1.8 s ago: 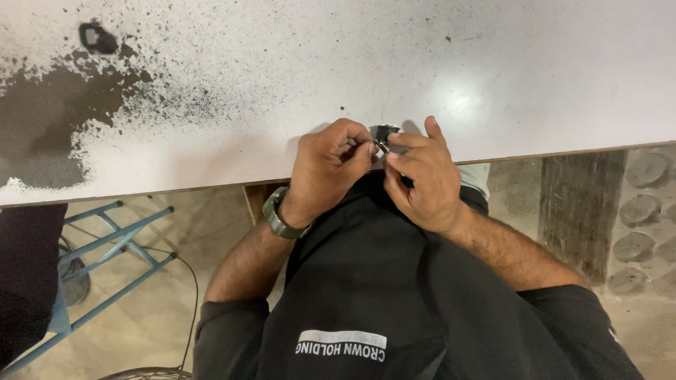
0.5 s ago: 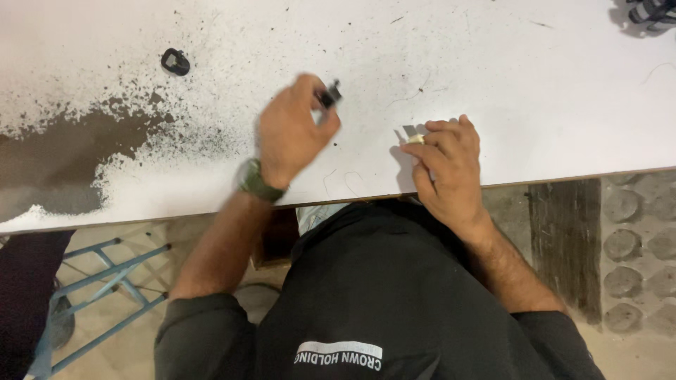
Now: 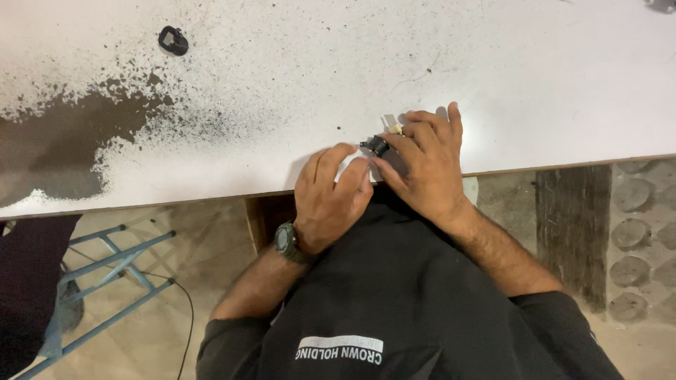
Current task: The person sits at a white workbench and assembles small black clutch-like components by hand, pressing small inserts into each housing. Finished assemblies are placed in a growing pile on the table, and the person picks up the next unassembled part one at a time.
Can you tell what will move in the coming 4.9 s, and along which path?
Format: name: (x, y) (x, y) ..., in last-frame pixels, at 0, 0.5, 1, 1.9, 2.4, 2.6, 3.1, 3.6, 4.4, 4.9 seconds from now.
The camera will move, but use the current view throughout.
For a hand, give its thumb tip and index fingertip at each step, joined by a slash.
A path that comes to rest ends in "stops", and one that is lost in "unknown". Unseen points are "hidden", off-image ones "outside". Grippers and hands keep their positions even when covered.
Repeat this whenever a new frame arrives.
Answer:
small blade knife with taped handle: (394, 127) (406, 136) (386, 170) (379, 173) (377, 169) (374, 163) (392, 131) (388, 137) (400, 165) (391, 182)
right hand: (378, 164)/(384, 136) (388, 166)/(392, 146) (387, 170)/(386, 168) (385, 175)/(383, 177) (383, 173)/(378, 176) (383, 175)/(375, 173) (372, 167)/(383, 143) (372, 173)/(382, 147) (392, 176)/(391, 167) (385, 179)/(385, 174)

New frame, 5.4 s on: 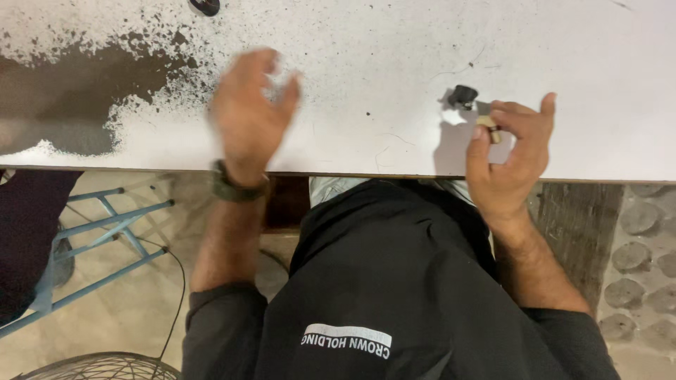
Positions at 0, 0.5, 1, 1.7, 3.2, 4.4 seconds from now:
small blade knife with taped handle: (487, 121) (451, 135) (427, 130) (424, 180) (411, 171) (427, 130)
small black plastic housing: (463, 97) (524, 80) stops
small black plastic housing: (205, 5) (311, 51) (402, 147) (411, 150) (407, 150) (404, 148)
left hand: (297, 77)/(280, 58) (321, 68)/(313, 50) (391, 163)/(404, 134) (396, 168)/(397, 158) (393, 163)/(394, 158) (385, 153)/(387, 148)
right hand: (477, 130)/(490, 117) (445, 157)/(441, 144) (399, 162)/(414, 138) (420, 179)/(427, 173) (411, 176)/(412, 176) (402, 164)/(416, 141)

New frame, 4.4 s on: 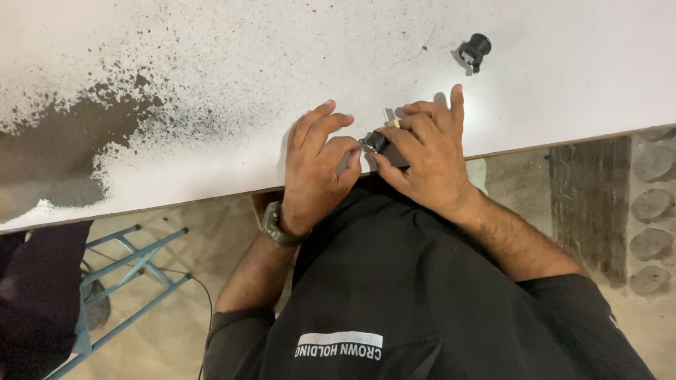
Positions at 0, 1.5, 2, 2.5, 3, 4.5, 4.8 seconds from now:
small blade knife with taped handle: (393, 119) (388, 159) outside (367, 90) (269, 118) (417, 135) (399, 167)
small black plastic housing: (474, 51) (474, 51) outside outside outside hidden hidden
small black plastic housing: (375, 141) (386, 148) (473, 18) (319, 65) (251, 66) hidden hidden
small black plastic housing: hidden hidden hidden hidden (206, 50) (375, 142) (377, 141)
left hand: (355, 151)/(355, 146) (375, 160)/(366, 156) (335, 120)/(333, 122) outside (210, 58)/(202, 30) (367, 163)/(359, 148) (366, 157)/(363, 147)
right hand: (376, 158)/(384, 132) (391, 167)/(392, 165) outside (362, 103)/(366, 80) (273, 117)/(264, 96) (400, 154)/(397, 141) (394, 166)/(394, 159)

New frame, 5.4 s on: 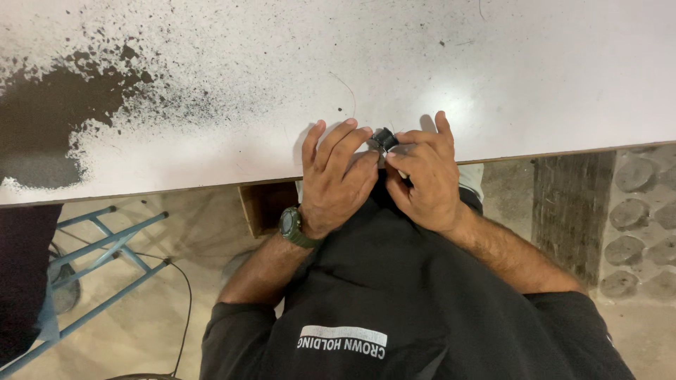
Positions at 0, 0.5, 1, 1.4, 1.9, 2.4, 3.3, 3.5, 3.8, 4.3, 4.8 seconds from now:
small blade knife with taped handle: (393, 160) (399, 168) (388, 160) (412, 138) (402, 124) (393, 129) (398, 168) (396, 167) (394, 160) (466, 106) (410, 122)
small black plastic housing: (383, 139) (385, 139) (384, 139) (384, 134) (382, 143) (375, 151) (389, 149) (388, 148) (388, 146) hidden hidden
small black plastic housing: outside outside outside outside outside outside hidden hidden hidden hidden (371, 153)
left hand: (371, 155)/(372, 154) (370, 153)/(369, 149) (371, 155)/(370, 148) (370, 149)/(366, 125) (357, 150)/(357, 145) (359, 150)/(359, 143) (373, 161)/(367, 155) stops
right hand: (390, 162)/(391, 159) (395, 161)/(393, 159) (394, 160)/(389, 162) (406, 156)/(400, 145) (383, 159)/(395, 141) (380, 167)/(386, 138) (397, 169)/(401, 167) (395, 165)/(398, 164) (402, 158)/(400, 157) (468, 115)/(480, 100) (410, 161)/(404, 136)

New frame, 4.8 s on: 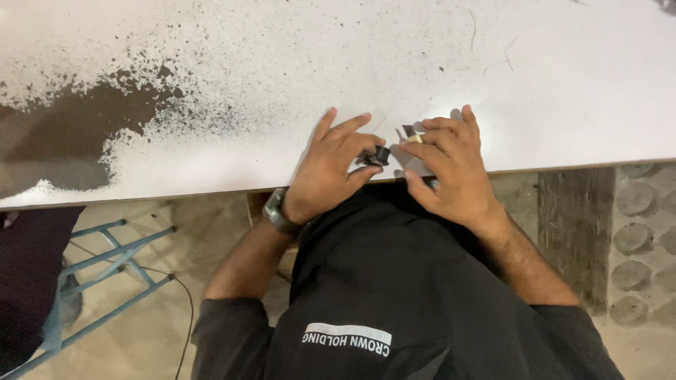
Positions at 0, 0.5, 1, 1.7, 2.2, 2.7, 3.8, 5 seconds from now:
small blade knife with taped handle: (412, 136) (407, 139) (418, 148) (393, 173) (397, 178) (389, 173) (402, 143) (399, 183)
small black plastic housing: (376, 156) (393, 160) (388, 156) (385, 154) (385, 156) (381, 158) (386, 159) (385, 162)
left hand: (374, 169)/(369, 150) (373, 172)/(376, 154) (372, 171)/(372, 168) (375, 173)/(375, 175) (375, 168)/(373, 166) (376, 167)/(375, 165) (372, 174)/(372, 169) (371, 172)/(366, 168)
right hand: (412, 172)/(406, 149) (387, 172)/(401, 154) (404, 170)/(405, 158) (393, 179)/(393, 176) (396, 178)/(394, 176) (396, 174)/(389, 175) (382, 174)/(391, 153) (395, 183)/(397, 180)

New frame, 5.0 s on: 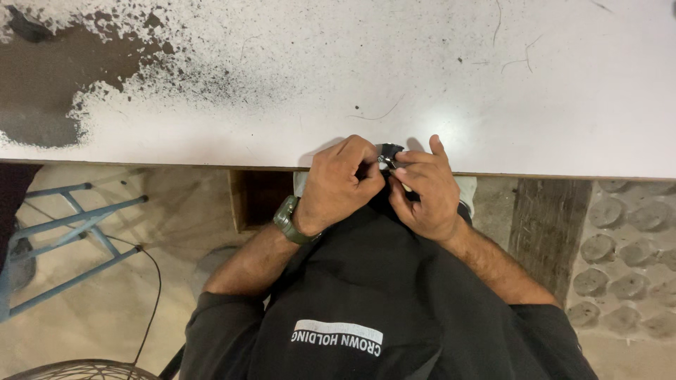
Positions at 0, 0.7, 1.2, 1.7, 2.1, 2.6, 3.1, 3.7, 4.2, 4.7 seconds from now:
small blade knife with taped handle: (399, 177) (455, 129) (435, 117) (406, 125) (414, 124) (409, 169) (400, 162) (399, 160) (399, 161) (402, 154)
small black plastic housing: (390, 154) (524, 49) hidden hidden hidden hidden hidden hidden hidden hidden
small black plastic housing: hidden hidden (370, 115) (390, 146) (392, 141) stops
right hand: (394, 176)/(398, 174) (459, 133)/(471, 123) (416, 153)/(420, 131) (384, 161)/(398, 137) (387, 156)/(403, 136) (403, 170)/(411, 162) (399, 165)/(405, 160) (398, 164)/(403, 161) (399, 165)/(401, 164) (404, 158)/(403, 156)

